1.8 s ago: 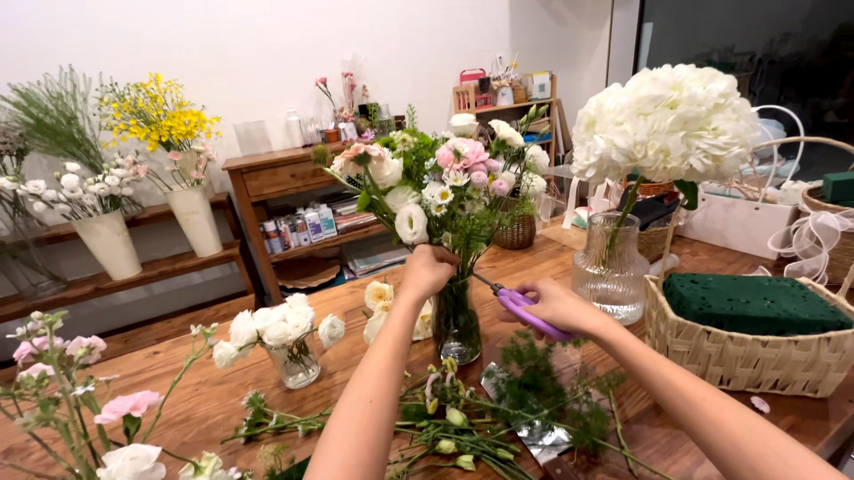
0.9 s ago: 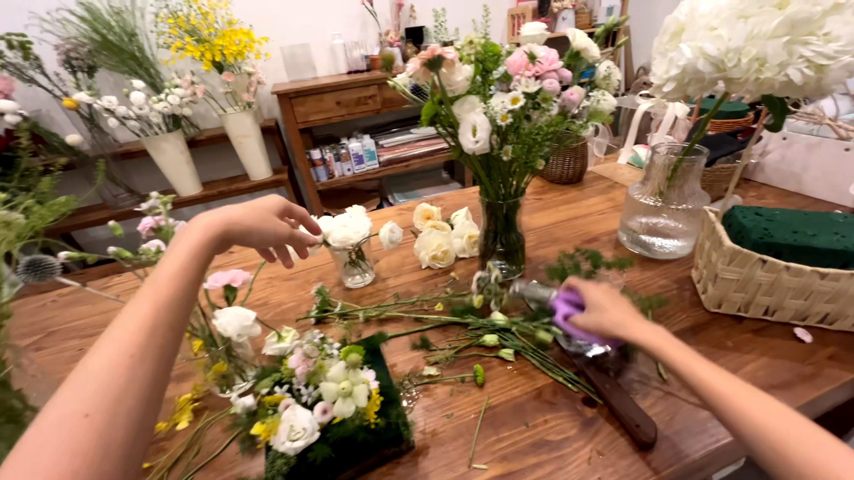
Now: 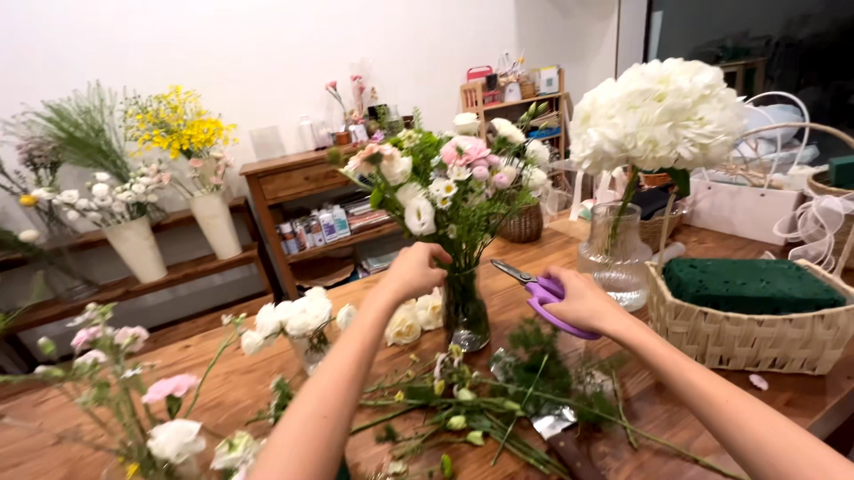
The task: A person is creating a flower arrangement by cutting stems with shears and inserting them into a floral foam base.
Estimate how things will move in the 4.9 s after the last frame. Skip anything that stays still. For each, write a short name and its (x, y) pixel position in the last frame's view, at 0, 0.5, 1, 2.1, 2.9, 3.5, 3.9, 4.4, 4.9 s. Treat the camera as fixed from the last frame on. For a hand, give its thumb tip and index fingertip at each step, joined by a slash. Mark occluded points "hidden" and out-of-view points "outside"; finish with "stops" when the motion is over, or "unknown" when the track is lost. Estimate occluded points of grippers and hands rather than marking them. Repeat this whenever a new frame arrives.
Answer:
purple-handled shears: (544, 295) (539, 276) (514, 277) (484, 241) (493, 181) (248, 331) (399, 362) (563, 383) (541, 381)
long branching stem of small white daisies: (450, 204) (454, 194) (446, 193) (474, 189) (464, 109) outside (199, 455) (485, 404) (460, 397)
left hand: (447, 280)/(454, 269) (466, 251)/(460, 239) (464, 237)/(459, 240) (448, 233)/(455, 204) (436, 255)/(454, 237) (192, 379)/(194, 330) (340, 356)/(337, 362) (479, 389)/(470, 375) (450, 400)/(446, 391)
right hand: (540, 307)/(536, 280) (524, 297)/(530, 282) (497, 293)/(503, 278) (462, 241)/(479, 232) (461, 182)/(486, 157) (263, 351)/(253, 325) (397, 410)/(388, 371) (549, 418)/(546, 387) (555, 402)/(528, 371)

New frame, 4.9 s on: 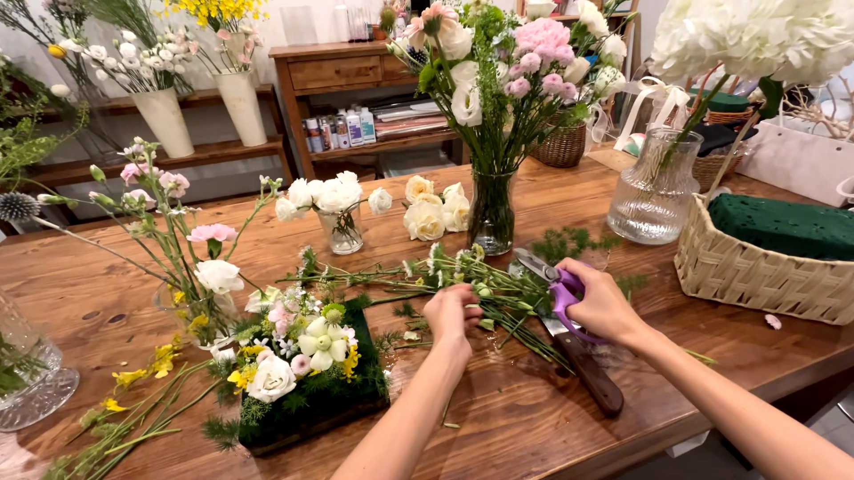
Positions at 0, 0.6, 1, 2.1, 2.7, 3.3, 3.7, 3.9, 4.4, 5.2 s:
purple-handled shears: (560, 289) (541, 302) (566, 312) (557, 318) (498, 406) stops
long branching stem of small white daisies: (487, 283) (486, 299) (490, 298) (481, 307) stops
small white daisy sprig: hidden hidden hidden (447, 251) (428, 280) (413, 280) (437, 306) (438, 304) (436, 302) hidden
left hand: (467, 296)/(464, 288) (491, 282)/(492, 283) (476, 282)/(476, 281) (475, 282)/(476, 281) (449, 321)/(449, 313) (437, 322)/(437, 313) (438, 323)/(440, 322) (440, 327)/(441, 325) (441, 324)/(439, 322) (437, 323)/(432, 332)
right hand: (569, 311)/(549, 280) (547, 322)/(528, 291) (547, 334)/(549, 301) (576, 334)/(558, 311) (514, 429)/(492, 378) (445, 321)/(430, 310) (440, 331)/(429, 331) (437, 335)/(428, 339) (442, 340)/(433, 343) (497, 389)/(491, 368)

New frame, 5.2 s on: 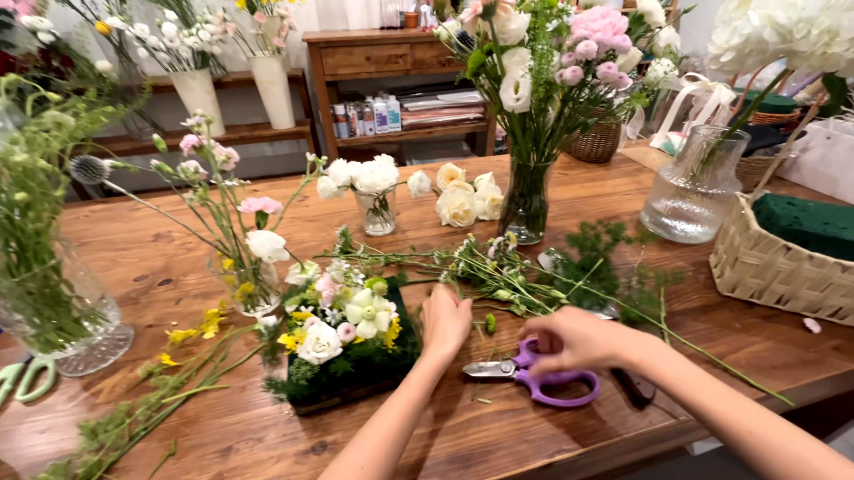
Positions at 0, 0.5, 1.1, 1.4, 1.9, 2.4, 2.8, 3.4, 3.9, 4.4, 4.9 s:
purple-handled shears: (531, 372) (541, 364) (579, 273) (583, 267) (593, 266) (585, 283) (586, 281) (586, 282) (586, 279) (578, 287) (579, 294)
long branching stem of small white daisies: (523, 272) (523, 272) (536, 252) (539, 252) (544, 257) (542, 252) (544, 252) (540, 266) (530, 267) (528, 275) (529, 279)
left hand: (471, 297)/(466, 306) (517, 270)/(501, 286) (534, 253)/(532, 254) (536, 257)/(537, 258) (526, 256)/(521, 255) (535, 248)/(529, 240) (540, 250)/(543, 242) (538, 262)/(533, 263) (515, 246)/(511, 246) (507, 256)/(507, 265) (504, 255)/(506, 267)
right hand: (530, 361)/(524, 342) (571, 377)/(528, 340) (554, 297)/(563, 265) (559, 291)/(568, 264) (568, 286)/(578, 258) (577, 296)/(569, 269) (587, 292)/(572, 261) (590, 292)/(573, 261) (597, 293)/(574, 259) (565, 316)/(573, 280) (578, 315)/(574, 287)

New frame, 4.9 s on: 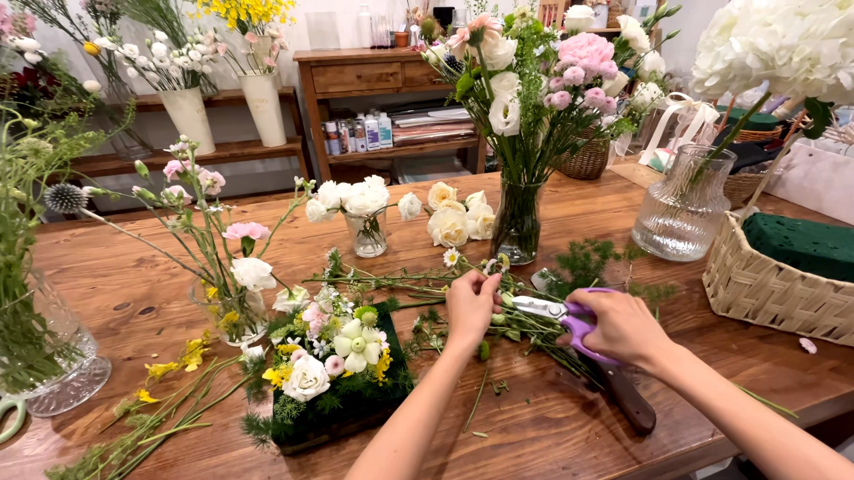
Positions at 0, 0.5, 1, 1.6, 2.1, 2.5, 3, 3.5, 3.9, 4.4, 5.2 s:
purple-handled shears: (574, 316) (535, 408) stops
small white daisy sprig: (451, 259) (442, 286) (382, 289) (330, 270) (310, 302) (311, 338) (319, 333) (317, 323) (325, 330) (336, 336) (344, 343)
left hand: (498, 278)/(500, 290) (474, 305)/(476, 320) (441, 304)/(437, 308) (361, 293)/(358, 295) (312, 330)/(307, 332) (320, 355)/(312, 352) (324, 356)/(304, 349) (318, 353)/(311, 345) (322, 357)/(305, 352) (326, 358)/(313, 355) (323, 362)/(324, 354)
right hand: (573, 338)/(569, 309) (548, 425)/(509, 371) (435, 313)/(419, 306) (398, 320)/(397, 336) (470, 344)/(464, 335) (472, 347)/(463, 340) (469, 344)/(462, 338) (461, 346)/(452, 338) (467, 348)/(458, 341) (469, 346)/(460, 339) (473, 344)/(464, 338)

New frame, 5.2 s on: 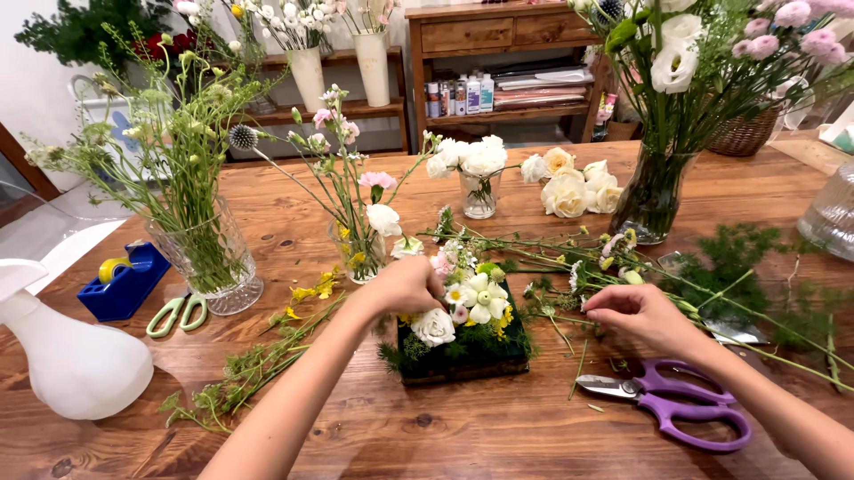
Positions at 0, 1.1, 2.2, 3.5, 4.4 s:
purple-handled shears: (657, 396) (657, 396) (732, 331) (644, 376) (644, 376)
small white daisy sprig: hidden hidden hidden (571, 284) (506, 207)
left hand: (434, 309)/(435, 302) (599, 269)/(604, 265) (615, 295)/(620, 297) (584, 272)/(590, 263) (442, 189)/(442, 185)
right hand: (591, 316)/(581, 308) (676, 355)/(670, 347) (746, 363)/(732, 315) (604, 302)/(596, 264) (498, 260)/(493, 252)

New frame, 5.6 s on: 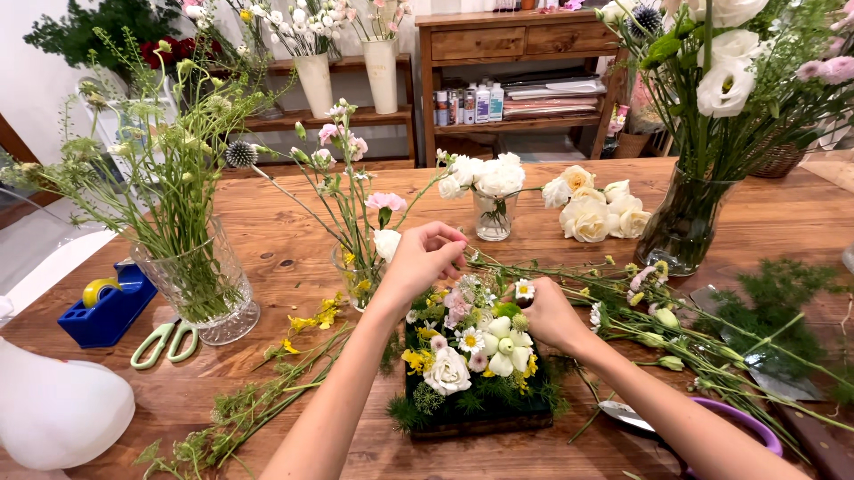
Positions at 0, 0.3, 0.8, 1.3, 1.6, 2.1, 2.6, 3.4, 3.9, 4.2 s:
purple-handled shears: (681, 429) (681, 429) (681, 429) (681, 429) (681, 429) (681, 429) (681, 429) (681, 429) (681, 436) (703, 420)
small white daisy sprig: (524, 289) (514, 282) (508, 285) (506, 282) (507, 278) (501, 287) (497, 284) stops
left hand: (463, 249)/(467, 242) (462, 250)/(467, 245) (459, 247)/(464, 242) (458, 248)/(463, 244) (456, 249)/(461, 245) (457, 250)/(462, 245) (457, 247)/(460, 241) (374, 287)/(379, 294) (506, 266)/(514, 269) (590, 338)/(594, 329)
right hand: (501, 312)/(501, 309) (500, 312)/(505, 313) (500, 310)/(512, 316) (500, 307)/(507, 308) (497, 314)/(495, 303) (497, 314)/(496, 307) (493, 312)/(486, 304) (663, 411)/(663, 412) (726, 479)/(661, 409) (717, 450)/(697, 411)

